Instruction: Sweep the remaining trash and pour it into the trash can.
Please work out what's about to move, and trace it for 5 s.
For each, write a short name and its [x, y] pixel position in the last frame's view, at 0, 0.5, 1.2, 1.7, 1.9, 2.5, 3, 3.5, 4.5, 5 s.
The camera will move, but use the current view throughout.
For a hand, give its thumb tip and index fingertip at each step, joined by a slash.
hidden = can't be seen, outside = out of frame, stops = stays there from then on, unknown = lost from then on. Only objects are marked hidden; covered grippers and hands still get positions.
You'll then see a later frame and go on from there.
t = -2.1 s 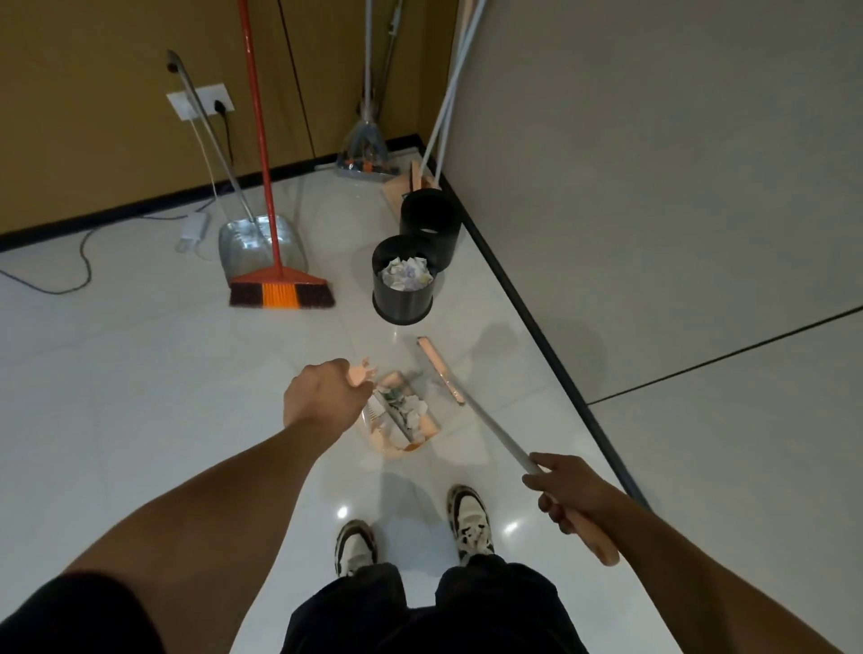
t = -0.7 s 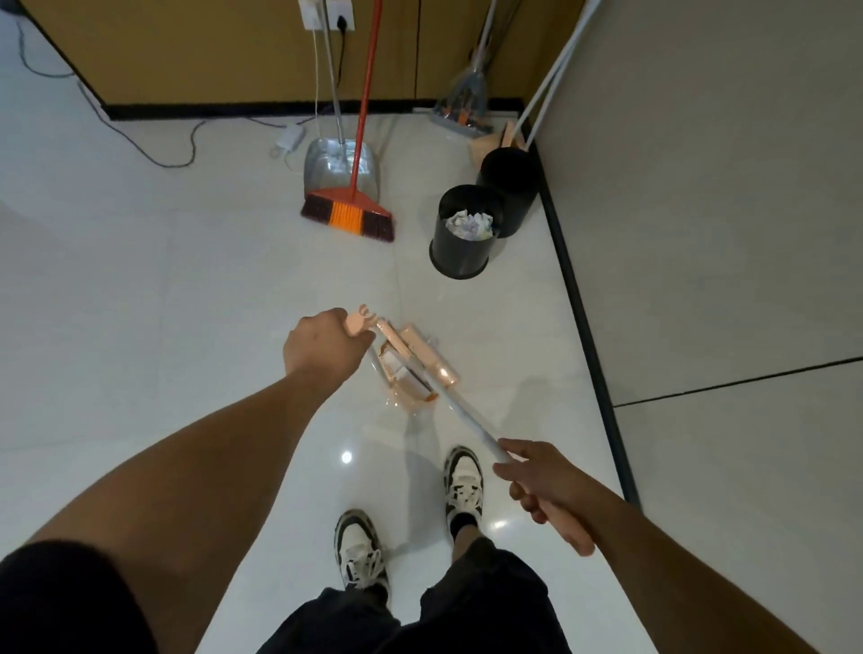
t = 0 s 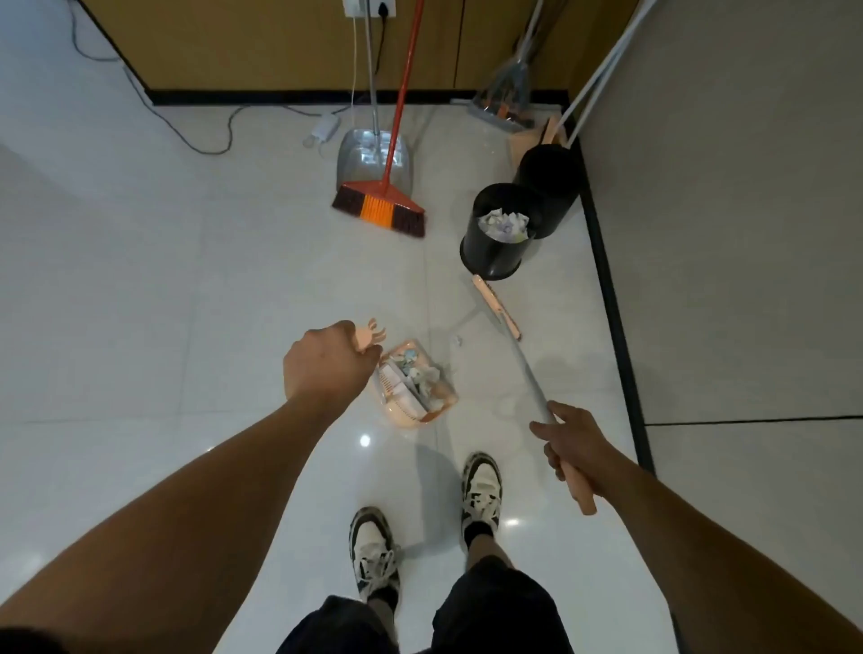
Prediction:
peach broom with grey pole: [526, 375] [486, 394] [500, 394] [570, 251] [627, 174] [652, 143] [626, 164] [621, 162] [615, 158] [613, 169]
peach long-handled dustpan: [411, 386] [419, 378] [410, 387] [469, 159] [551, 58] [577, 71] [569, 36] [565, 27] outside outside
paper and carton trash: [411, 382] [411, 382] [409, 379] [463, 172] [522, 101] [530, 137] [527, 132] [528, 156] [512, 197] [512, 197]
left hand: [373, 341]/[351, 351] [383, 324]/[363, 332] [350, 333]/[321, 354] [386, 42]/[340, 73] outside [529, 75]/[506, 61] [515, 101]/[512, 73] [515, 86]/[504, 67] [505, 60]/[495, 52] [508, 63]/[507, 41]
right hand: [534, 426]/[543, 405] [529, 445]/[524, 424] [524, 444]/[524, 433] [581, 332]/[594, 322] [624, 252]/[627, 256] [648, 206]/[650, 218] [609, 222]/[619, 228] [603, 216]/[620, 224] [602, 208]/[610, 219] [605, 215]/[600, 227]

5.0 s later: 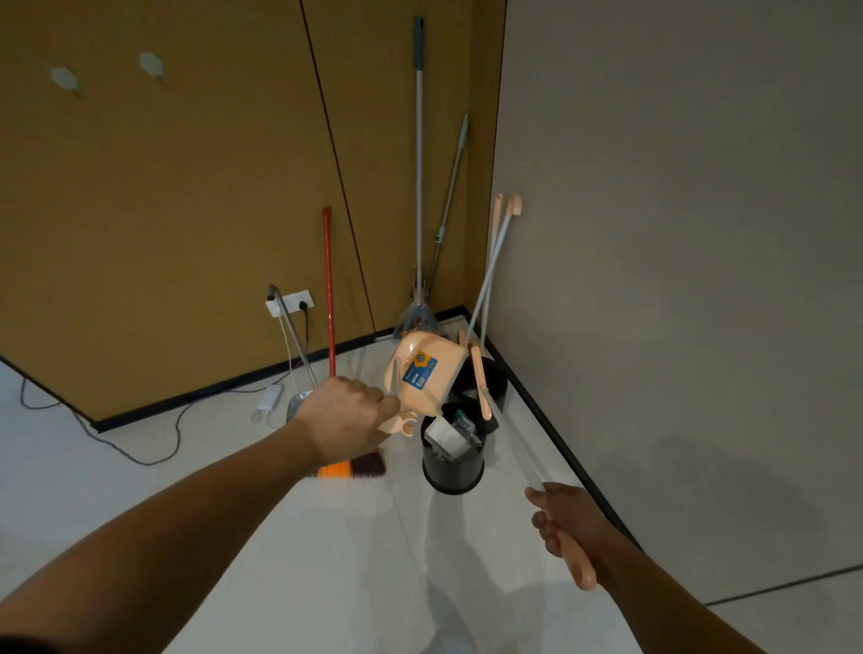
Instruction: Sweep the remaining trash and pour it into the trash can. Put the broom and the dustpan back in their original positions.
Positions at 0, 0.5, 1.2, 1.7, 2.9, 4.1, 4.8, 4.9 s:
peach broom with grey pole: [516, 449] [513, 448] [548, 446] [709, 557] [791, 431] [787, 431] [798, 443] [798, 443]
peach long-handled dustpan: [423, 373] [421, 381] [466, 410] [588, 547] [693, 498] [689, 490] [661, 496] [661, 496]
left hand: [401, 432]/[396, 407] [389, 406]/[376, 399] [476, 357]/[449, 343] [614, 440]/[609, 414] [789, 479]/[786, 466] [759, 471]/[797, 458] [749, 464]/[767, 454] [747, 467]/[762, 458]
right hand: [528, 494]/[528, 501] [531, 496]/[534, 502] [603, 415]/[592, 433] [703, 451]/[706, 446] [784, 440]/[798, 449] [806, 452]/[814, 467] [789, 479]/[829, 500] [779, 489]/[825, 506]

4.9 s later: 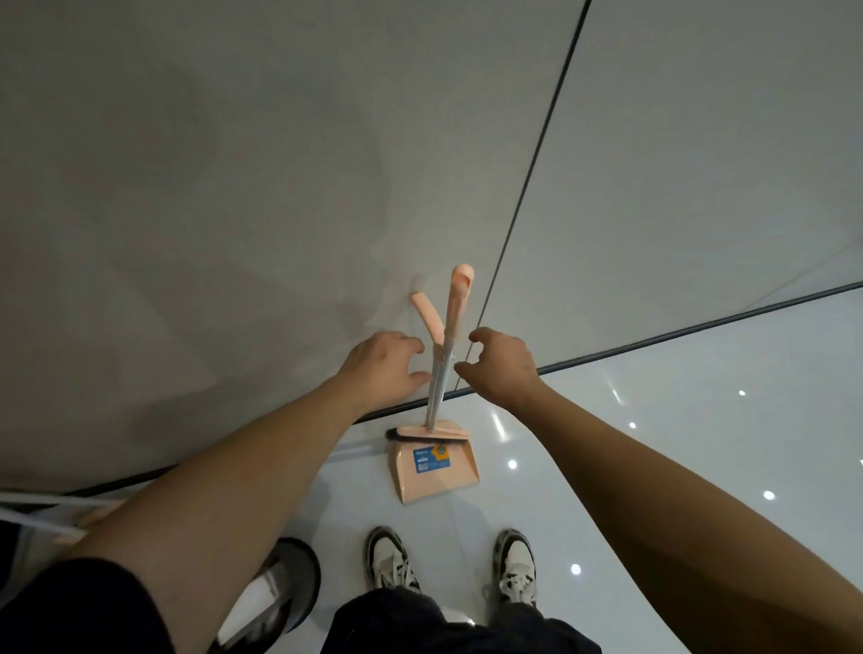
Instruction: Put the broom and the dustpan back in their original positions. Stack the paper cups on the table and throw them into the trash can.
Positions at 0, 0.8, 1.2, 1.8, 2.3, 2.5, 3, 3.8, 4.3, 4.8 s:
left hand: [429, 370]/[419, 344] outside unknown
right hand: [456, 359]/[471, 331] outside unknown

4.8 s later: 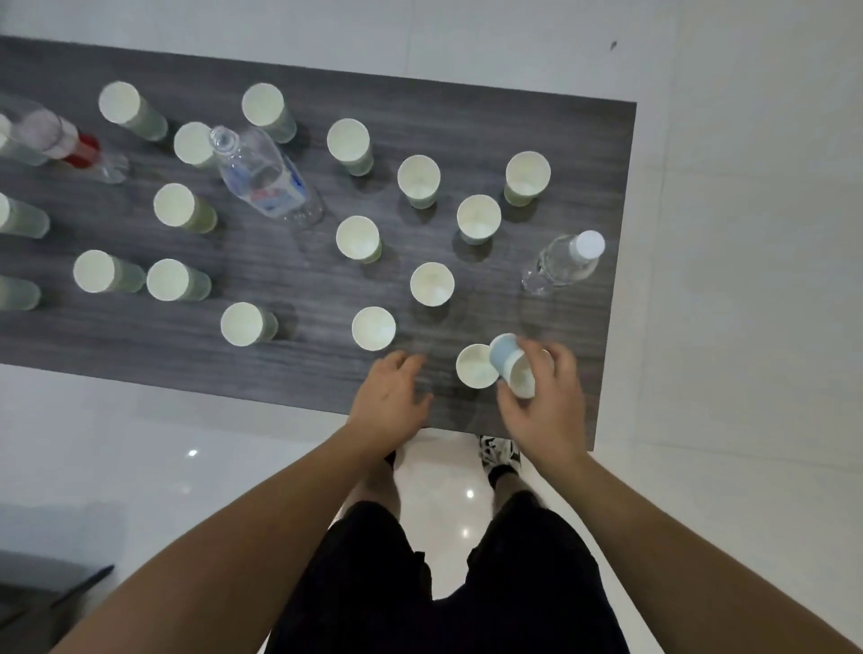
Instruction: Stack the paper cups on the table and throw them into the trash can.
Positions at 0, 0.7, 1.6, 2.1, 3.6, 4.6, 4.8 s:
paper cup stack: [514, 364] [448, 365] [380, 343] [412, 299] [477, 240] [458, 233] [449, 241]
paper cup stack: [374, 329] [376, 329] [287, 320] [366, 237] [541, 168] [354, 159] [372, 189]
left hand: [429, 391]/[423, 357] [361, 363]/[358, 322] [275, 333]/[269, 293] [357, 248]/[352, 204] [546, 168]/[557, 119] [367, 159]/[352, 122] [383, 186]/[368, 160]
right hand: [503, 386]/[519, 342] [434, 379]/[448, 336] [365, 359]/[370, 316] [392, 310]/[417, 264] [467, 250]/[489, 211] [439, 246]/[459, 202] [433, 255]/[448, 210]

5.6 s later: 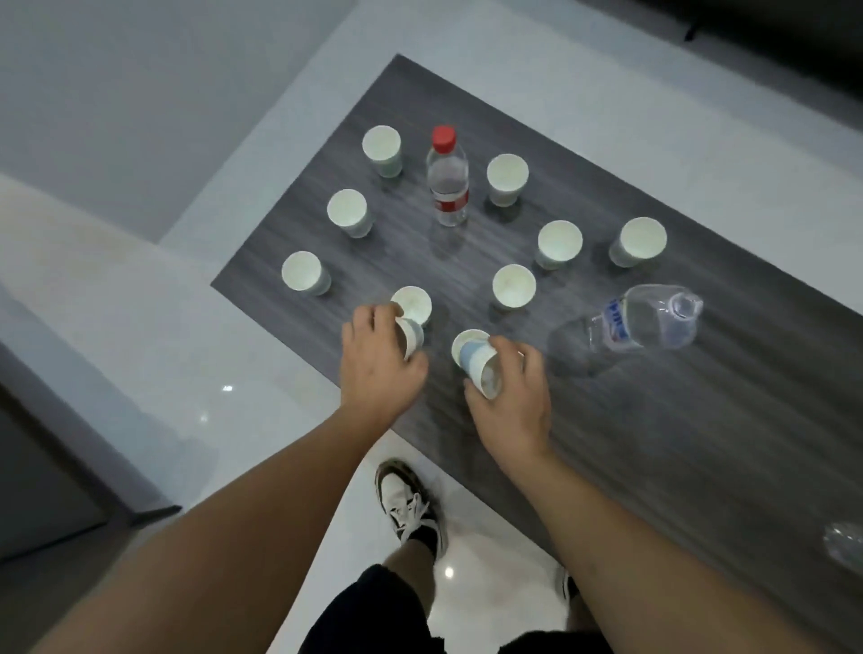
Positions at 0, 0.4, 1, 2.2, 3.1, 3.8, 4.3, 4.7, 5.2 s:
paper cup stack: [480, 364] [465, 359] [508, 288] [349, 212] [498, 171] [515, 334] [529, 344] stops
paper cup stack: [407, 337] [400, 308] [425, 310] [284, 177] [383, 176] [528, 246] [613, 238] [602, 271] [663, 228]
left hand: [415, 352]/[395, 318] [401, 329]/[396, 292] [430, 328]/[431, 290] [291, 191]/[282, 162] [385, 184]/[387, 162] [509, 263]/[533, 230] [597, 254]/[618, 217] [588, 285]/[607, 257] [652, 242]/[665, 209]
right hand: [467, 384]/[486, 342] [452, 375]/[470, 338] [489, 296]/[520, 264] [339, 227]/[355, 192] [483, 180]/[519, 151] [496, 347]/[529, 318] [509, 355]/[545, 329] [509, 360]/[547, 331] [500, 357]/[546, 322]

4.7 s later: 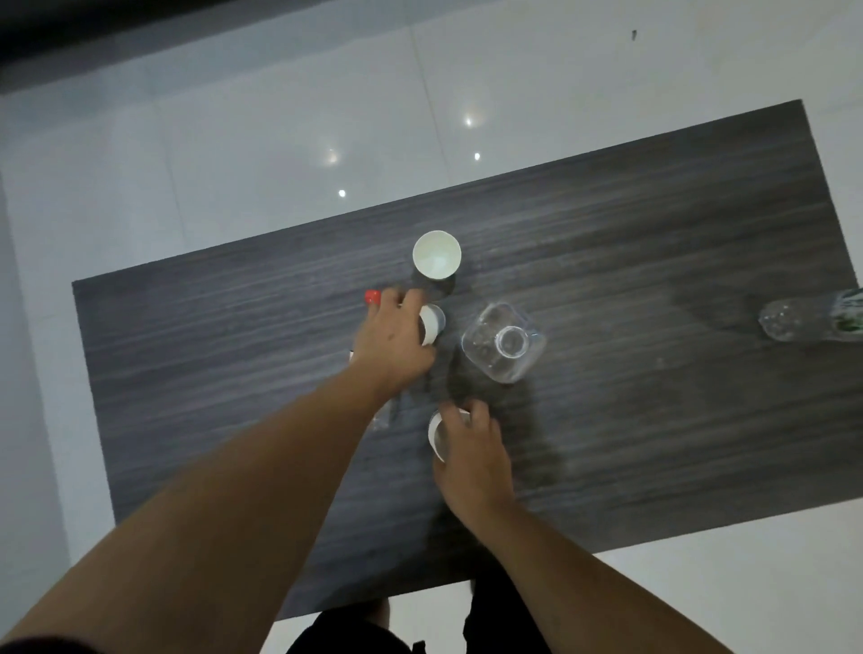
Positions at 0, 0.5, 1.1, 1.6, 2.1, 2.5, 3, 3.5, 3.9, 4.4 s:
paper cup stack: [444, 433] [440, 435] [441, 437] [450, 446] [449, 446] [450, 442] [447, 442] [419, 404] [254, 396] [120, 518]
paper cup stack: [429, 324] [433, 262] [448, 267] [436, 303] [434, 289] [466, 240] [461, 260] [356, 319] [240, 390] [98, 533]
left hand: [430, 348]/[421, 306] [437, 284]/[420, 243] [447, 289]/[438, 244] [434, 329]/[423, 288] [435, 319]/[425, 270] [461, 269]/[453, 226] [460, 285]/[457, 238] [372, 352]/[345, 285] [265, 410]/[244, 362] [142, 543]/[115, 504]
right hand: [437, 465]/[441, 410] [428, 471]/[433, 404] [429, 477]/[437, 410] [445, 477]/[449, 416] [442, 477]/[451, 416] [436, 475]/[447, 411] [435, 478]/[444, 410] [395, 423]/[445, 366] [230, 424]/[287, 323] [54, 544]/[110, 445]

